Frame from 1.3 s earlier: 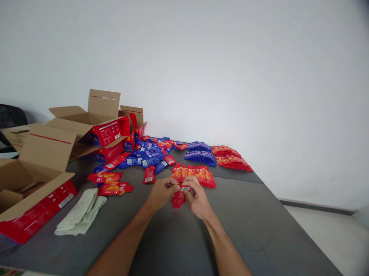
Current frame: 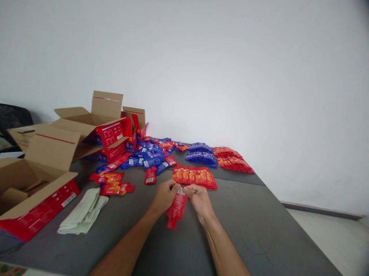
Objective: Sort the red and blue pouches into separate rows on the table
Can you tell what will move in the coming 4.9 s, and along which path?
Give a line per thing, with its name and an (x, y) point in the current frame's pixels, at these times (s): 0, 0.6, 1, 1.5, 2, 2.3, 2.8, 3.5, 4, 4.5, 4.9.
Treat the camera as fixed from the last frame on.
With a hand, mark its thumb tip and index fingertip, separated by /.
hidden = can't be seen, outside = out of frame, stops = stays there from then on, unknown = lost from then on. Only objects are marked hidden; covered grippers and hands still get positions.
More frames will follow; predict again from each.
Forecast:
red pouch with orange print: (177, 206) (181, 181) (179, 191) (182, 200) (187, 196) (182, 185) (195, 174) (198, 177) (198, 177) (191, 176) hidden
left hand: (179, 184)/(177, 191) (173, 175)/(177, 184) (177, 189)/(179, 185) (184, 194)/(185, 196) (186, 195)/(184, 199) (184, 186)/(184, 189) (191, 178)/(191, 172) (193, 179)/(196, 180) (197, 184)/(198, 177) (184, 181)/(186, 176) (159, 180)/(157, 173)
right hand: (184, 188)/(184, 193) (190, 184)/(188, 180) (188, 185)/(186, 180) (189, 185)/(187, 189) (193, 182)/(192, 188) (187, 189)/(188, 191) (207, 183)/(206, 178) (207, 185)/(205, 179) (206, 185)/(205, 179) (199, 182)/(198, 174) (174, 183)/(171, 175)

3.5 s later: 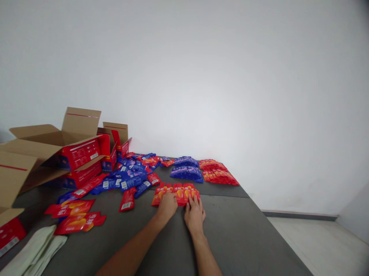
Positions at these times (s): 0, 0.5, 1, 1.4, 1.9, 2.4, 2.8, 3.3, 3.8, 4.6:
red pouch with orange print: (181, 195) (181, 195) (173, 196) hidden hidden hidden hidden hidden hidden hidden
red pouch with orange print: (128, 200) (128, 200) (128, 200) (128, 194) (132, 201) (152, 210) (148, 213) (144, 218) (147, 211) (137, 223)
left hand: (176, 199)/(178, 200) (179, 204)/(181, 196) (165, 203)/(167, 196) (137, 204)/(135, 195) (127, 203)/(131, 201) (148, 209)/(149, 209) (145, 205)/(143, 209) (143, 200)/(140, 208) (144, 202)/(142, 209) (142, 201)/(142, 205)
right hand: (190, 205)/(189, 197) (190, 205)/(189, 197) (181, 202)/(180, 193) (153, 206)/(150, 198) (153, 208)/(149, 202) (155, 203)/(156, 209) (153, 204)/(157, 213) (148, 207)/(151, 214) (147, 209)/(146, 215) (134, 221)/(137, 229)

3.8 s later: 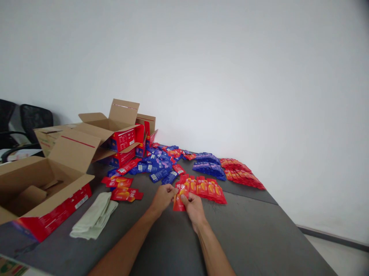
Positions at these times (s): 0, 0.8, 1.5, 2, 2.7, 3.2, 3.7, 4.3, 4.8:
red pouch with orange print: (180, 197) (173, 205) (174, 198) (188, 186) (199, 187) (198, 186) hidden hidden hidden
left hand: (178, 189)/(176, 194) (177, 187)/(176, 191) (172, 182)/(171, 190) (186, 192)/(183, 182) (198, 191)/(199, 190) (198, 194)/(197, 186) (178, 181)/(181, 180) (171, 178)/(172, 177) (173, 179)/(174, 180)
right hand: (182, 195)/(180, 200) (173, 203)/(173, 210) (176, 202)/(175, 209) (196, 190)/(194, 190) (208, 198)/(207, 190) (208, 197)/(207, 188) (185, 179)/(184, 175) (177, 173)/(179, 172) (181, 167)/(179, 168)

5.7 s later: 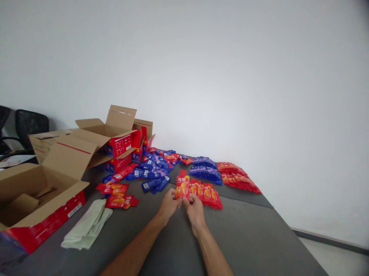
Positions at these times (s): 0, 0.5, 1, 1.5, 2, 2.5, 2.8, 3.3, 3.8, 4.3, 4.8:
red pouch with orange print: (121, 202) (121, 202) (121, 202) (121, 202) (121, 202) (121, 202) (121, 202) (121, 202) (126, 201) (160, 203) (182, 203)
left hand: (183, 200)/(180, 196) (179, 190)/(179, 192) (180, 196)/(179, 194) (184, 189)/(185, 186) (182, 192)/(186, 189) (186, 200)/(191, 192) (181, 200)/(185, 191) (139, 205)/(143, 195) (130, 209)/(135, 201) (155, 206)/(157, 208) (177, 192)/(180, 198)
right hand: (184, 197)/(184, 198) (181, 203)/(184, 205) (184, 200)/(183, 200) (197, 200)/(196, 192) (199, 201)/(196, 193) (197, 201)/(196, 192) (191, 200)/(189, 191) (150, 204)/(146, 199) (140, 211)/(136, 207) (168, 209)/(163, 202) (191, 198)/(187, 198)

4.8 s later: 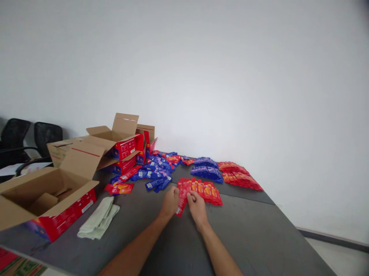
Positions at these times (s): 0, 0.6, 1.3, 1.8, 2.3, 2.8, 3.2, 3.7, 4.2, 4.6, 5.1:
red pouch with orange print: (182, 199) (189, 199) (189, 197) (185, 191) (189, 190) (194, 190) (204, 188) (207, 190) (205, 189) (205, 189) hidden
left hand: (177, 189)/(179, 195) (186, 188)/(185, 194) (186, 190)/(184, 193) (185, 189)/(187, 191) (191, 202)/(190, 193) (194, 200)/(191, 186) (203, 195)/(203, 185) (206, 196)/(205, 193) (204, 198)/(203, 190) (186, 195)/(187, 188) (144, 191)/(145, 185)
right hand: (189, 194)/(186, 194) (194, 195)/(194, 202) (191, 197)/(193, 206) (192, 201)/(190, 196) (191, 198)/(192, 196) (199, 195)/(201, 193) (210, 198)/(210, 191) (210, 199)/(211, 193) (209, 199)/(210, 192) (194, 196)/(193, 187) (152, 192)/(149, 184)

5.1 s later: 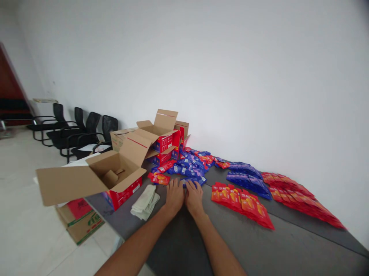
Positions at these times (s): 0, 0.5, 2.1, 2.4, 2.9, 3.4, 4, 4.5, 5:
red pouch with orange print: (160, 179) (158, 179) (215, 195) (227, 197) (228, 198) (233, 210) (236, 215) (235, 197) (240, 200)
left hand: (182, 188)/(182, 182) (174, 186)/(170, 178) (217, 201)/(213, 197) (228, 202)/(225, 199) (232, 214)/(231, 209) (226, 222)/(228, 219) (230, 224)/(229, 225) (238, 206)/(234, 206) (243, 205)/(234, 193)
right hand: (189, 190)/(186, 182) (183, 192)/(180, 181) (222, 211)/(223, 201) (234, 209)/(235, 205) (235, 209)/(234, 213) (247, 207)/(241, 210) (252, 209)/(246, 215) (257, 215)/(255, 205) (252, 217)/(250, 207)

